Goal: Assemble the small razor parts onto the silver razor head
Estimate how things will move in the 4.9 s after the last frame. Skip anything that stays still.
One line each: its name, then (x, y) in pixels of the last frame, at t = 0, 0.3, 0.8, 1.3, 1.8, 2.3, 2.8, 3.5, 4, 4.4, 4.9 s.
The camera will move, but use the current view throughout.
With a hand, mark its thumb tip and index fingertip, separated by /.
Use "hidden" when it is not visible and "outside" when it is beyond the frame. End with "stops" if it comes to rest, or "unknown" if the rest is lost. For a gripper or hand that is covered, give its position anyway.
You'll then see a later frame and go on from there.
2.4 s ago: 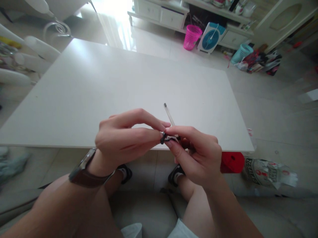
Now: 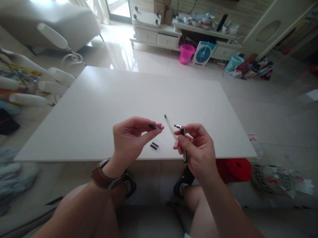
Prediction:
silver and black razor handle: (183, 139) (181, 134) (186, 135) (186, 134) (187, 135) (192, 135) (198, 136) (215, 131) (208, 133) (205, 134) (210, 135)
black and green razor cartridge: (155, 127) (154, 128) (157, 128) (157, 127) (158, 129) (159, 128) (154, 139) (162, 141) (158, 139) stops
left hand: (162, 129)/(155, 126) (161, 131)/(152, 127) (161, 130)/(154, 126) (161, 129)/(153, 126) (163, 131)/(154, 127) (164, 129)/(157, 126) (156, 139)/(155, 139) (162, 140)/(160, 141) (157, 139)/(157, 140) (155, 140)/(156, 143) (155, 140)/(156, 141)
right hand: (176, 135)/(183, 130) (174, 137)/(180, 134) (188, 137)/(172, 138) (191, 130)/(178, 145) (191, 128)/(181, 146) (195, 131)/(189, 149) (202, 130)/(196, 148) (213, 128)/(212, 145) (209, 127)/(206, 146) (205, 128)/(202, 147) (210, 129)/(209, 148)

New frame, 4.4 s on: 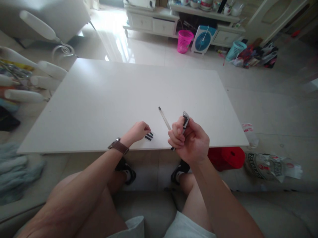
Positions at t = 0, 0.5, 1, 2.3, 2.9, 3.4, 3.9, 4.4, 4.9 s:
silver and black razor handle: (186, 122) (191, 122) (190, 123) (189, 122) (190, 123) (190, 122) (190, 123) (189, 122) (178, 126)
left hand: (149, 131)/(150, 135) (149, 131)/(150, 132) (149, 132)/(151, 134) (150, 131)/(154, 132) (147, 133)/(150, 135) (148, 133)/(151, 134) (149, 134)/(151, 134) (149, 136)/(150, 138) (162, 122)/(163, 120)
right hand: (187, 116)/(183, 134) (192, 116)/(189, 135) (191, 117)/(189, 135) (191, 116)/(188, 135) (193, 117)/(188, 134) (192, 117)/(188, 135) (193, 117)/(187, 134) (191, 115)/(186, 131) (178, 118)/(177, 133)

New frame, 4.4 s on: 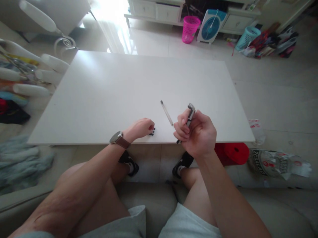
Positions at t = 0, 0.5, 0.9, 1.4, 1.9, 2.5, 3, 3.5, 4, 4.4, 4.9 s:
silver and black razor handle: (190, 114) (179, 119) (165, 123) (159, 127) (160, 129) (171, 126) (179, 125) (179, 126) (180, 124) (182, 124) (186, 122)
black and green razor cartridge: (153, 129) (150, 128) (150, 128) (150, 128) (150, 128) (150, 128) (151, 129) (152, 129) (151, 130) (151, 126) (152, 119)
left hand: (150, 130)/(151, 132) (163, 115)/(163, 114) (161, 115)/(167, 117) (156, 121)/(162, 120) (134, 102)/(150, 107) (143, 129)/(147, 130) (146, 130)/(150, 132) (146, 131)/(150, 133) (148, 129)/(151, 129) (147, 125)/(149, 127) (151, 120)/(153, 119)
right hand: (193, 108)/(187, 124) (179, 111)/(177, 126) (165, 115)/(163, 135) (159, 115)/(158, 138) (162, 121)/(158, 141) (175, 122)/(167, 139) (185, 124)/(173, 138) (185, 124)/(173, 138) (184, 124)/(174, 136) (186, 124)/(176, 137) (190, 120)/(180, 132)

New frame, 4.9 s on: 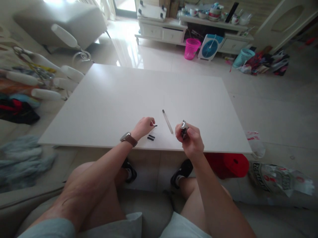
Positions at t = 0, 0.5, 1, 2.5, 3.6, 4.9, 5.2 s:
silver and black razor handle: (184, 130) (186, 125) (189, 122) (177, 130) (168, 126) (165, 123) (162, 118)
black and green razor cartridge: (155, 126) (175, 127) (179, 125) hidden (194, 134) stops
black and green razor cartridge: (152, 136) hidden hidden (153, 137) (122, 128) (144, 116) (151, 115)
clear plastic cartridge case with spare blade: (152, 137) (152, 137) (152, 137) (152, 138) (121, 130) hidden (114, 129)
left hand: (153, 127)/(155, 126) (173, 128)/(174, 129) (160, 129)/(163, 128) (150, 140)/(155, 135) (122, 132)/(121, 129) (144, 118)/(144, 118) (151, 119)/(153, 114)
right hand: (187, 128)/(179, 138) (177, 127)/(179, 128) (181, 126)/(182, 126) (175, 131)/(175, 133) (164, 127)/(164, 127) (160, 123)/(160, 125) (158, 119)/(156, 119)

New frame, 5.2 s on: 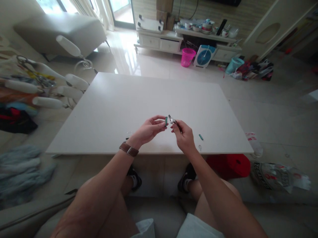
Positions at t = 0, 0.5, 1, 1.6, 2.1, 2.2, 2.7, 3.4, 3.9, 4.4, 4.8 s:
silver and black razor handle: (176, 124) (176, 127) (178, 124) (178, 125) (177, 126) (177, 126) (176, 126) (176, 127) (176, 127) (176, 128) (175, 130)
black and green razor cartridge: (166, 121) (166, 122) (166, 121) (166, 119) (164, 118) (164, 119) (165, 122) (164, 125) (164, 121) (165, 122) (160, 130)
left hand: (167, 124)/(166, 120) (167, 125)/(168, 118) (166, 124)/(162, 121) (167, 122)/(166, 120) (166, 122)/(165, 118) (166, 122)/(166, 117) (166, 122)/(165, 124) (166, 125)/(164, 125) (165, 123)/(164, 120) (165, 123)/(165, 120) (160, 130)/(159, 129)
right hand: (173, 125)/(169, 124) (174, 126)/(169, 122) (174, 124)/(171, 123) (174, 125)/(172, 125) (174, 125)/(172, 126) (174, 125)/(172, 126) (173, 125)/(171, 127) (173, 126)/(171, 128) (173, 127)/(170, 127) (172, 127)/(170, 128) (175, 132)/(171, 131)

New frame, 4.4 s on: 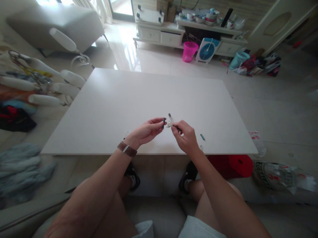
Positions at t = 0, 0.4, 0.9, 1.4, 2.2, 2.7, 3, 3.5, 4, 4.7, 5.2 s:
silver and black razor handle: (176, 128) (175, 132) (170, 138) (171, 139) (172, 139) (176, 137) (181, 134) (183, 129) (182, 129) (185, 129) (184, 133)
black and green razor cartridge: (164, 122) (158, 131) (160, 137) (164, 140) (165, 138) (164, 137) (167, 132) (169, 124) (169, 125) (169, 126) (173, 131)
left hand: (164, 124)/(164, 120) (158, 132)/(157, 130) (165, 141)/(163, 138) (166, 140)/(165, 137) (168, 141)/(165, 137) (166, 136)/(165, 137) (167, 130)/(168, 126) (170, 124)/(172, 120) (172, 127)/(173, 123) (171, 129)/(174, 123) (174, 134)/(174, 127)
right hand: (172, 128)/(169, 128) (174, 134)/(170, 132) (171, 140)/(168, 136) (172, 141)/(169, 139) (172, 141)/(170, 138) (174, 139)/(173, 136) (178, 135)/(177, 133) (180, 128)/(180, 129) (177, 128)/(178, 129) (181, 128)/(181, 128) (181, 134)/(180, 131)

